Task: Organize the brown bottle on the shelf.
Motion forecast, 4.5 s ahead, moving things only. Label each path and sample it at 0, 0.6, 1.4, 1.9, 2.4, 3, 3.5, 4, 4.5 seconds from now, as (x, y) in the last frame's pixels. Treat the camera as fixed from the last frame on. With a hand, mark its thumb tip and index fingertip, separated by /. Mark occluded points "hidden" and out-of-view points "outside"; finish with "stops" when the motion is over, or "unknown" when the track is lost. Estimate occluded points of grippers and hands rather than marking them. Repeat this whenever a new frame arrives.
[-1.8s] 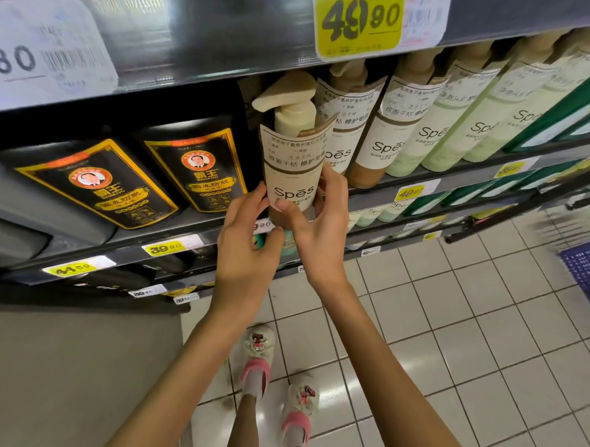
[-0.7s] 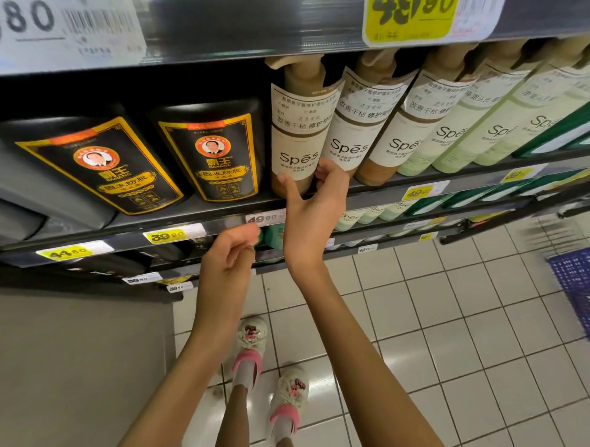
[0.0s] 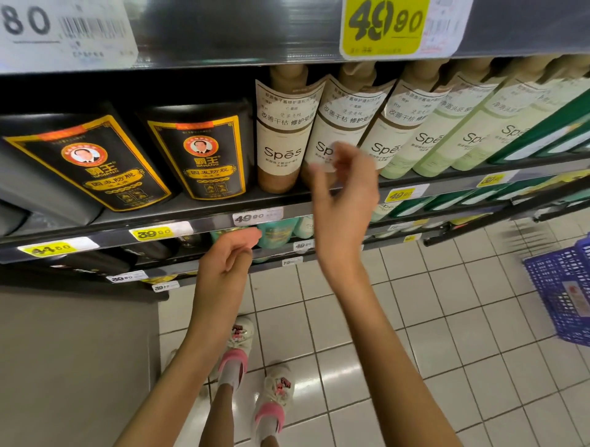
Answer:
brown Spes pump bottle: (341, 120) (333, 130) (382, 307) outside outside outside outside outside outside
left hand: (252, 247)/(264, 230) (243, 269)/(258, 250) (375, 429)/(295, 301) outside unknown
right hand: (317, 160)/(338, 145) (326, 130)/(364, 99) (390, 272)/(401, 255) outside/(442, 397) outside/(480, 419) outside/(533, 444) outside outside outside

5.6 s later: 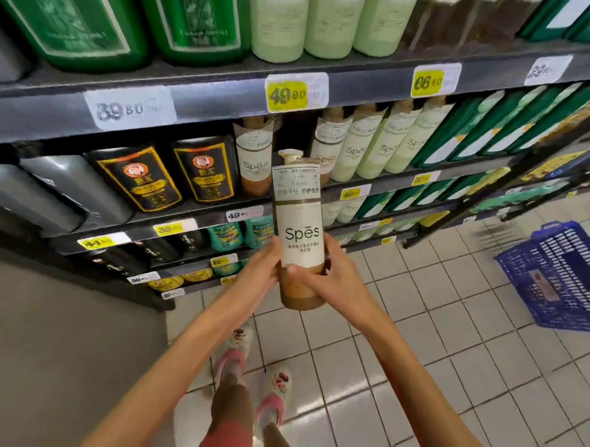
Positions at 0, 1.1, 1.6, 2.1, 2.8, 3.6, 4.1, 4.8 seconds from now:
brown Spes pump bottle: (300, 232) (293, 158) (293, 156) (293, 150) stops
brown Spes pump bottle: (328, 143) (328, 143) (328, 143) (328, 143) (328, 143) (332, 156) (341, 232) (383, 277)
left hand: (283, 240)/(302, 235) (279, 189)/(279, 165) (256, 215)/(262, 203) (258, 226)/(266, 218) (262, 226)/(273, 219) (280, 242)/(292, 234) (302, 268)/(286, 241) (404, 361)/(371, 290)
right hand: (286, 271)/(300, 235) (278, 189)/(304, 168) (277, 183)/(305, 168) (282, 178)/(304, 169) (312, 154)/(339, 142) (313, 158)/(348, 135) (333, 207)/(349, 196) (392, 240)/(367, 225)

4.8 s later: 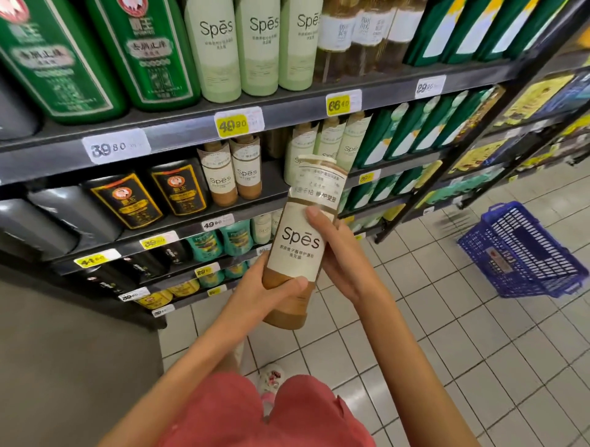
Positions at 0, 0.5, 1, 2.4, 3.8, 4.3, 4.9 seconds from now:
brown Spes pump bottle: (302, 240) (289, 252) (295, 268) (309, 264) (276, 236) (278, 188) (281, 161)
left hand: (308, 282)/(296, 250) (290, 277)/(292, 266) (299, 286)/(308, 277) (299, 296)/(301, 261) (276, 263)/(278, 246) (277, 215)/(275, 193) (277, 195)/(265, 174)
right hand: (299, 212)/(292, 208) (288, 228)/(283, 225) (311, 236)/(285, 237) (303, 287)/(312, 259) (272, 246)/(287, 239) (272, 204)/(283, 195) (277, 179)/(284, 165)

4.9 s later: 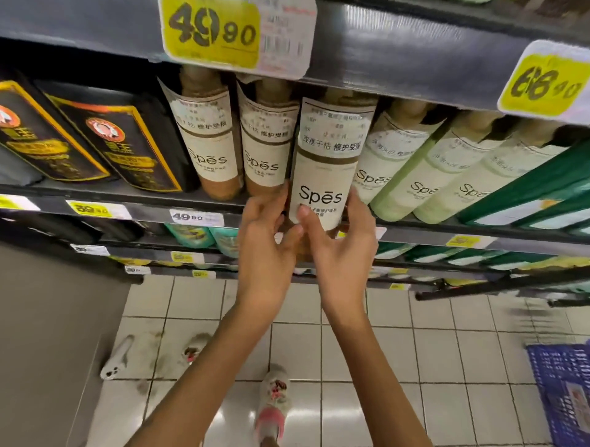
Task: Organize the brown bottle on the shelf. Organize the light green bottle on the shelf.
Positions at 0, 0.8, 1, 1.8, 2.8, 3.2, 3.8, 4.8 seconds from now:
brown Spes pump bottle: (326, 170) (325, 158) (328, 157) (325, 148) (328, 156) stops
light green Spes pump bottle: (387, 155) (387, 155) (387, 155) (387, 155) (382, 173) (388, 184) (457, 400) outside
left hand: (295, 225)/(292, 180) (282, 218)/(294, 176) (288, 214)/(296, 178) (274, 234)/(281, 218) (288, 245)/(300, 230) (298, 272)/(314, 257) outside/(355, 374) outside
right hand: (304, 202)/(333, 177) (303, 188)/(342, 179) (304, 185)/(344, 177) (316, 186)/(344, 179) (364, 180)/(417, 148) (366, 189)/(423, 164) (473, 333)/(469, 334) outside/(504, 340)

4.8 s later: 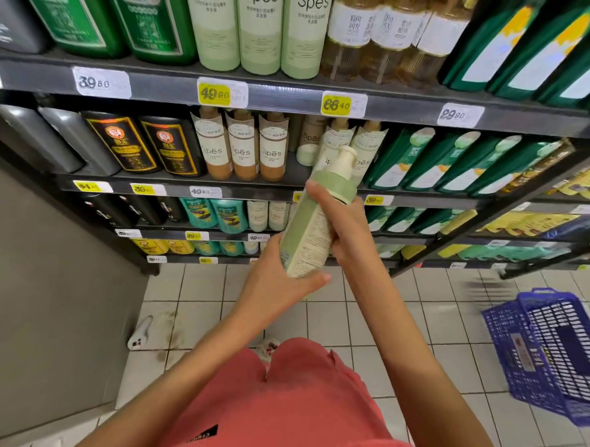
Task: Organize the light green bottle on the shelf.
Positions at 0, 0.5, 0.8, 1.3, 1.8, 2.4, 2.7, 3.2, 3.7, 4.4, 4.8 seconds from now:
light green Spes pump bottle: (317, 219) (297, 221) (294, 216) (284, 218) (286, 211) (281, 251) (286, 247) (300, 200) (300, 158) (301, 151) (302, 151)
left hand: (332, 276)/(299, 234) (279, 234)/(307, 235) (300, 246)/(285, 231) (277, 231)/(292, 227) (282, 253)/(280, 210) (281, 235)/(293, 244) (286, 238)/(295, 244) (291, 217)/(297, 203) (279, 183)/(289, 159) (276, 185)/(287, 159) (272, 184)/(283, 166)
right hand: (305, 185)/(321, 191) (312, 174)/(279, 182) (278, 179)/(284, 188) (281, 196)/(276, 198) (277, 248)/(291, 205) (276, 224)/(280, 245) (286, 226)/(280, 245) (290, 205)/(297, 198) (287, 172)/(310, 157) (289, 165)/(314, 154) (288, 164)/(315, 157)

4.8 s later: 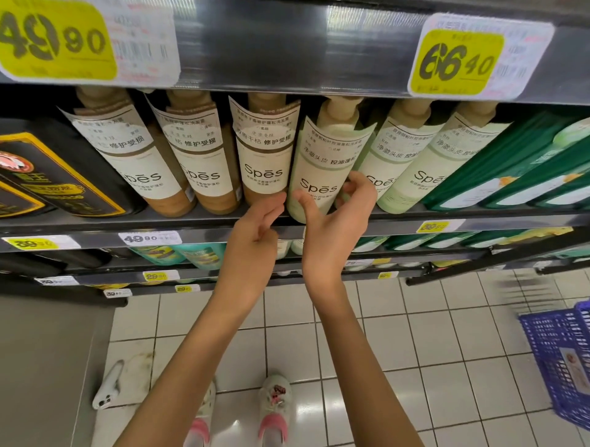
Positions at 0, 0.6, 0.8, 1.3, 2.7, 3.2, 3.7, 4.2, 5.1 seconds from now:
light green Spes pump bottle: (390, 155) (390, 155) (390, 155) (381, 165) (504, 439) hidden outside hidden (403, 412)
left hand: (269, 231)/(287, 193) (267, 249)/(278, 224) (272, 258)/(284, 233) (301, 279)/(319, 260) unknown
right hand: (297, 189)/(347, 172) (306, 183)/(342, 176) (305, 183)/(340, 177) (395, 137)/(443, 102) unknown

